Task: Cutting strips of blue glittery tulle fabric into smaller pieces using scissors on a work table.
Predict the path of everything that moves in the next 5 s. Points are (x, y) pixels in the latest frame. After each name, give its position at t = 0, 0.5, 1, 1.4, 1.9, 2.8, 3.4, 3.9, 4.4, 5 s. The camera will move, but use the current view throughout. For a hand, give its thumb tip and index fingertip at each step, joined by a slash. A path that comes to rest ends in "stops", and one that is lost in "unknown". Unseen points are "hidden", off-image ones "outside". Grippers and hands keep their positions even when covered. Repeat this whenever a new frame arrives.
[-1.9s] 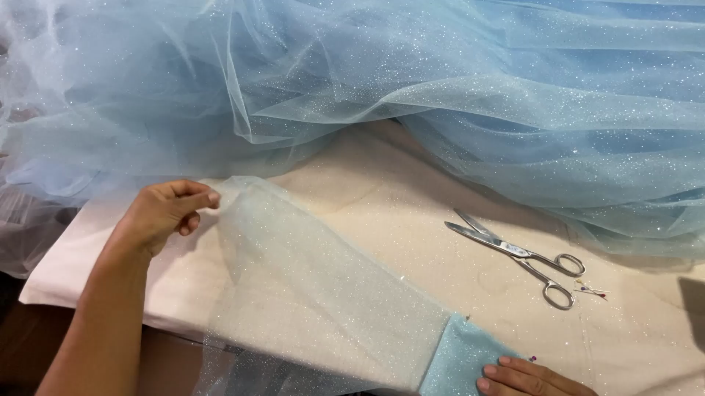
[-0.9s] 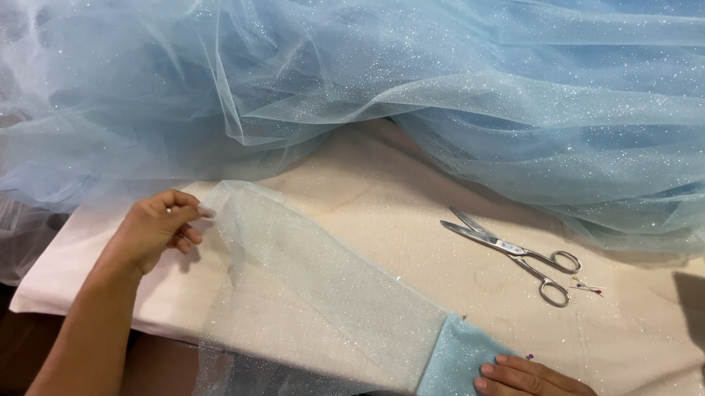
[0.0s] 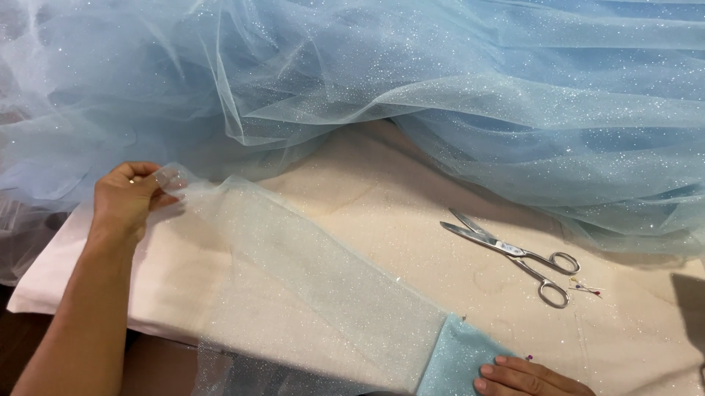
folded blue glitter tulle strip: (465, 361) (461, 365) (471, 367) (471, 367) (471, 367) (471, 367) (471, 373) (419, 341) (380, 323) (375, 306)
left hand: (171, 171)/(162, 172) (135, 205)/(160, 173) outside/(460, 332) (411, 361)/(412, 280) (313, 248)/(290, 194) (327, 333)/(335, 296) outside/(424, 391) (416, 385)/(400, 350) (320, 308)/(326, 307) (330, 336)/(328, 300)
right hand: outside/(472, 385) outside/(476, 387) outside outside outside outside outside (450, 342)/(419, 246) (433, 315)/(415, 291) (415, 308)/(412, 285)

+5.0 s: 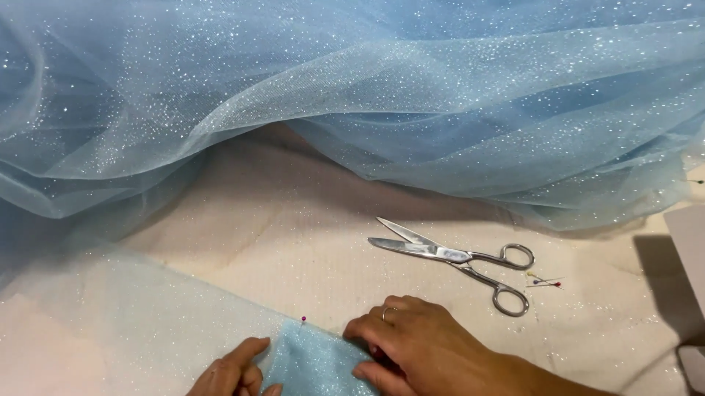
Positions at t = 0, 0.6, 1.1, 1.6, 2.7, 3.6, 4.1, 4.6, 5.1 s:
folded blue glitter tulle strip: (314, 365) (312, 347) (317, 363) outside outside outside outside outside outside
right hand: (354, 373)/(348, 338) (345, 364)/(347, 330) (352, 374)/(351, 333) outside outside (327, 380)/(313, 381) (327, 385)/(309, 379) outside/(299, 372) (345, 369)/(328, 340)

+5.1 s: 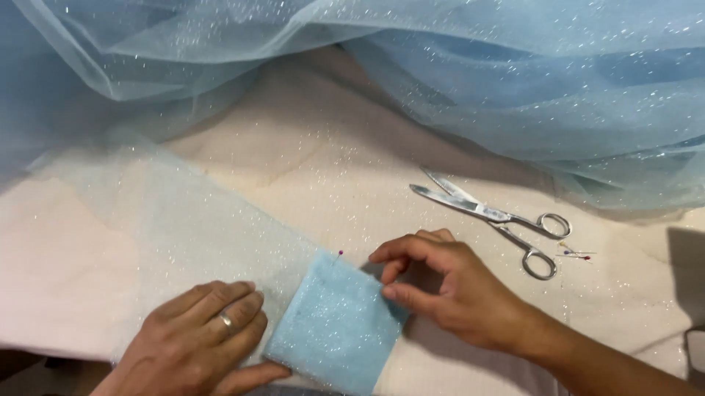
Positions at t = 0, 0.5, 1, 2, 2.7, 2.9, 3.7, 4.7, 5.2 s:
left hand: (298, 373)/(260, 321) (297, 351)/(263, 317) (298, 354)/(265, 315) (316, 313)/(318, 249) (189, 194)/(152, 130) (184, 193)/(150, 126) outside/(279, 333) outside/(290, 326) outside/(308, 333)
right hand: (383, 292)/(368, 265) (387, 280)/(378, 267) (311, 391)/(283, 307) (307, 364)/(279, 319) (309, 364)/(278, 328) (307, 362)/(279, 326) outside/(276, 329) (361, 335)/(341, 326) (373, 354)/(334, 285)

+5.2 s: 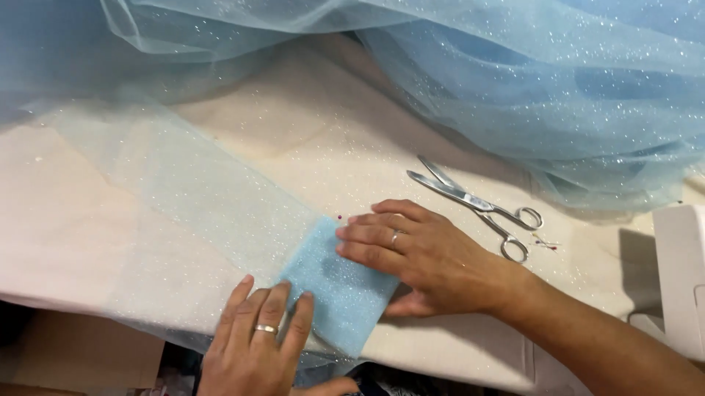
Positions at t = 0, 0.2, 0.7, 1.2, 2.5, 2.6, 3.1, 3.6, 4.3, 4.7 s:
folded blue glitter tulle strip: (336, 287) (339, 287) (339, 287) (339, 287) (337, 301) stops
silver metal scissors: (477, 204) (477, 204) (482, 212) (507, 247) outside outside outside outside outside outside
left hand: (366, 386)/(306, 295) (346, 359)/(308, 300) outside/(350, 310) (293, 295)/(341, 310) (279, 272)/(357, 276) (278, 271)/(356, 277) (280, 274)/(357, 277) stops
right hand: (366, 318)/(336, 250) (410, 337)/(385, 253) (506, 259)/(494, 239) (542, 313)/(528, 274) outside outside outside outside outside outside

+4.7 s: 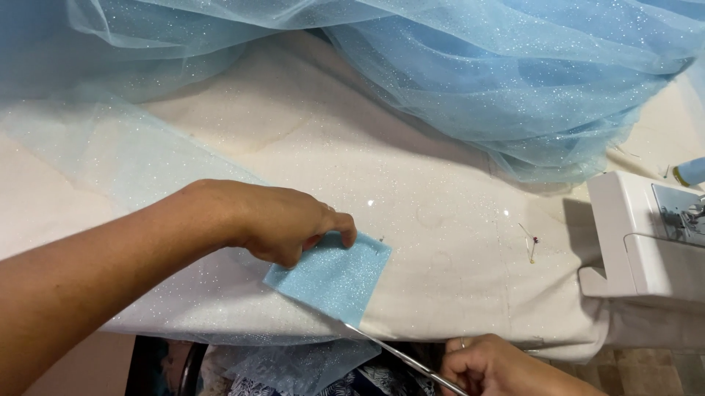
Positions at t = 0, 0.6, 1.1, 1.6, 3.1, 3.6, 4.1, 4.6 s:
silver metal scissors: (416, 365) (400, 358) (394, 354) (386, 348) (369, 337) (365, 335) (363, 333) (359, 332)
right hand: outside outside outside/(453, 393) outside/(453, 385) (407, 379)/(418, 371) (393, 371)/(399, 368) (392, 374)/(405, 365) (368, 372)/(395, 361)

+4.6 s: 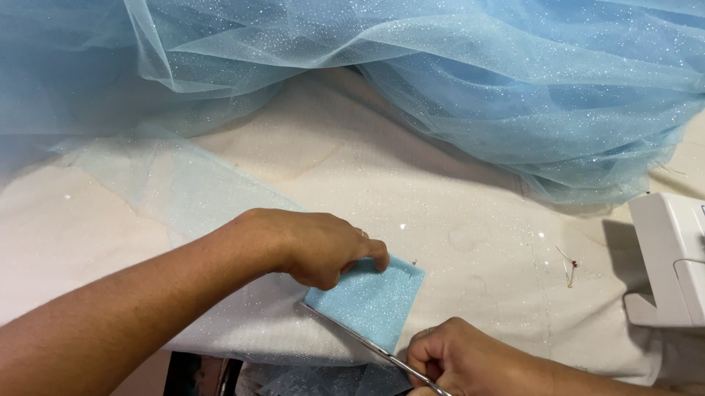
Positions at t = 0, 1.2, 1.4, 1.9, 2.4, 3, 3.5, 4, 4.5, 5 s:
folded blue glitter tulle strip: (367, 299) (361, 289) (361, 292) (408, 340) (365, 310) (333, 292) (329, 296) (330, 298) (323, 288) (311, 273)
silver metal scissors: (391, 359) (502, 221) stops
left hand: (317, 269)/(379, 271) (384, 350)/(347, 285) (342, 317)/(350, 292) (397, 385)/(386, 348) (355, 351)/(344, 336) (312, 332)/(320, 348) (302, 272)/(292, 259) (295, 284)/(286, 272) (294, 286)/(286, 279) (291, 281)/(296, 247)
right hand: outside/(428, 390) (422, 320)/(388, 302) (403, 310)/(376, 297) (442, 362)/(425, 344) (392, 308)/(377, 294) (369, 293)/(378, 276) (369, 293)/(373, 272) (365, 286)/(368, 260) (359, 286)/(366, 261) (353, 289)/(332, 251)

